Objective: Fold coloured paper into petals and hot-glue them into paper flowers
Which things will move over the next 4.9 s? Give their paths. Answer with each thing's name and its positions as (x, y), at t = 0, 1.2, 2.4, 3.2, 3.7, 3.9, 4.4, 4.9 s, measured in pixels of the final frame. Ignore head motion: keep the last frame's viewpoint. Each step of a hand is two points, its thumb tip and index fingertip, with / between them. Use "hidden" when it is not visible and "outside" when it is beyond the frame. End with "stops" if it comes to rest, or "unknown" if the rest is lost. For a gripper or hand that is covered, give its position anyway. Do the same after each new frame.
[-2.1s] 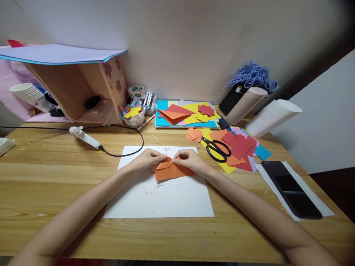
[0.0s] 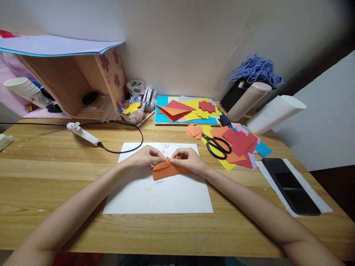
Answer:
orange folded paper: (169, 169) (169, 173) (172, 170) (176, 176) (175, 171) (171, 160) (170, 164) (172, 171)
left hand: (166, 160)/(165, 165) (168, 162)/(166, 166) (170, 160)/(167, 163) (172, 163)/(170, 167) (170, 159)/(170, 163) (166, 151)/(166, 153) (171, 155)/(169, 158) (172, 155)/(171, 160)
right hand: (171, 161)/(172, 162) (170, 162)/(171, 164) (172, 158)/(172, 161) (173, 160)/(173, 162) (173, 158)/(173, 160) (175, 152)/(173, 153) (175, 153)/(174, 154) (175, 155)/(171, 153)

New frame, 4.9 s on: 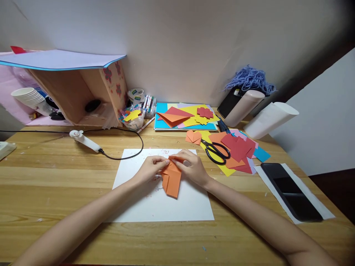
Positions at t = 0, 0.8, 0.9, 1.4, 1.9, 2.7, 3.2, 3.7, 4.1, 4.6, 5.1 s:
orange folded paper: (172, 177) (168, 171) (168, 171) (167, 171) (167, 175) (170, 166) (173, 167) (174, 168) (174, 168) (170, 167) (176, 174)
left hand: (172, 161)/(171, 166) (171, 161)/(170, 159) (171, 161)/(169, 159) (169, 159)/(168, 160) (171, 161)/(167, 164) (176, 159)/(175, 156) (176, 160)/(174, 154) (177, 162)/(175, 154) (177, 161)/(175, 153) (176, 158)/(174, 155) (176, 158)/(170, 166)
right hand: (175, 161)/(171, 159) (179, 160)/(170, 154) (176, 160)/(172, 159) (173, 162)/(178, 165) (173, 160)/(179, 166) (179, 152)/(183, 161) (179, 154)/(184, 162) (179, 155)/(184, 164) (179, 154)/(183, 165) (178, 157)/(185, 169) (178, 157)/(186, 166)

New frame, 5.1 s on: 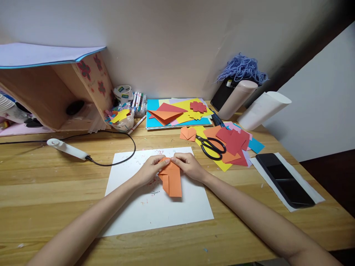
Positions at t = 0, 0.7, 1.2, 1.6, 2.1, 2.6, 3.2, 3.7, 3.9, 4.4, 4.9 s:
orange folded paper: (172, 177) (174, 175) (165, 156) (170, 156) (169, 156) (168, 159) (167, 160) (167, 159) (168, 159) (168, 159) (168, 164)
left hand: (171, 161)/(165, 169) (170, 161)/(168, 172) (157, 150)/(157, 153) (167, 158)/(166, 153) (169, 158)/(171, 158) (167, 156)/(171, 155) (166, 155)/(171, 155) (167, 155)/(170, 156) (167, 156)/(170, 156) (168, 159)/(169, 158) (170, 161)/(168, 166)
right hand: (172, 159)/(181, 167) (175, 158)/(176, 162) (170, 162)/(172, 163) (181, 146)/(179, 151) (177, 153)/(172, 147) (178, 156)/(168, 150) (179, 157)/(168, 151) (175, 155)/(169, 150) (173, 156)/(172, 157) (173, 157)/(175, 159) (173, 158)/(183, 165)

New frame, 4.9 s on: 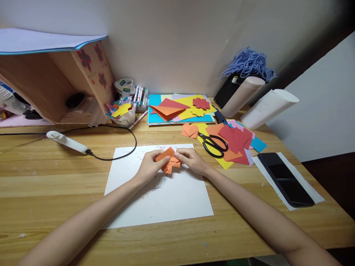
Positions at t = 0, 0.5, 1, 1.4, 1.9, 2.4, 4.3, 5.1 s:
orange folded paper: (170, 160) (170, 161) (170, 164) (169, 162) (169, 159) (167, 158) (164, 151) (52, 184)
white hot glue gun: (64, 141) (64, 141) (64, 141) (64, 141) (64, 141) (64, 141) (64, 141) (46, 149)
left hand: (171, 157)/(170, 162) (173, 157)/(172, 160) (174, 159)/(172, 164) (175, 157)/(172, 161) (175, 161)/(171, 160) (173, 158)/(171, 153) (158, 146)/(161, 149) (56, 175)/(61, 175)
right hand: (175, 154)/(184, 162) (176, 156)/(183, 165) (176, 157)/(179, 169) (173, 164)/(177, 171) (173, 166)/(176, 169) (173, 162)/(178, 170) (176, 151)/(177, 165) (68, 158)/(69, 148)

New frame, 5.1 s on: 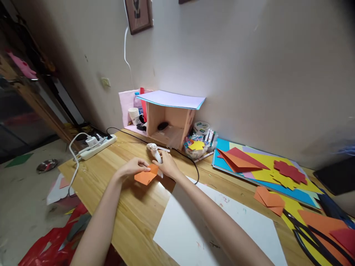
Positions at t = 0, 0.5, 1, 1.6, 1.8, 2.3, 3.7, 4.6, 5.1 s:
orange folded paper: (146, 175) (152, 167) (157, 173) (157, 174) (157, 174) (157, 174) (155, 170) (176, 177) (179, 173)
white hot glue gun: (155, 152) (175, 153) (179, 169) (180, 169) (180, 169) (180, 169) (182, 166) (157, 153) (157, 153)
left hand: (152, 171)/(150, 171) (151, 160)/(151, 161) (158, 163)/(157, 164) (159, 165)/(159, 165) (159, 165)/(159, 165) (159, 165)/(159, 164) (156, 161)/(155, 160) (171, 171)/(172, 169) (175, 170)/(175, 168)
right hand: (156, 162)/(158, 155) (173, 162)/(173, 166) (177, 177)/(179, 185) (178, 177)/(179, 184) (178, 177)/(178, 183) (178, 177)/(176, 180) (179, 174)/(179, 178) (182, 165)/(179, 163) (194, 176)/(187, 182)

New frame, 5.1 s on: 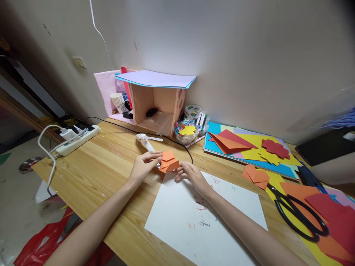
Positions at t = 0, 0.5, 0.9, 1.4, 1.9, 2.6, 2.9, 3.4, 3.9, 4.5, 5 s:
orange folded paper: (168, 161) (170, 171) (171, 172) (174, 174) (171, 170) (173, 174) (172, 171) (169, 168) (167, 167) stops
left hand: (163, 158)/(164, 156) (167, 166)/(168, 163) (172, 168)/(169, 161) (175, 171)/(172, 165) (171, 167)/(168, 162) (174, 170)/(170, 165) (172, 169)/(169, 163) (169, 166)/(166, 161) (168, 164)/(164, 159) (165, 165)/(164, 158) (165, 164)/(161, 162)
right hand: (183, 163)/(176, 169) (180, 165)/(176, 167) (177, 169)/(178, 171) (176, 174)/(174, 173) (177, 170)/(173, 171) (176, 173)/(173, 173) (177, 171)/(173, 173) (178, 167)/(175, 171) (183, 163)/(181, 166) (185, 162)/(187, 158) (176, 173)/(176, 172)

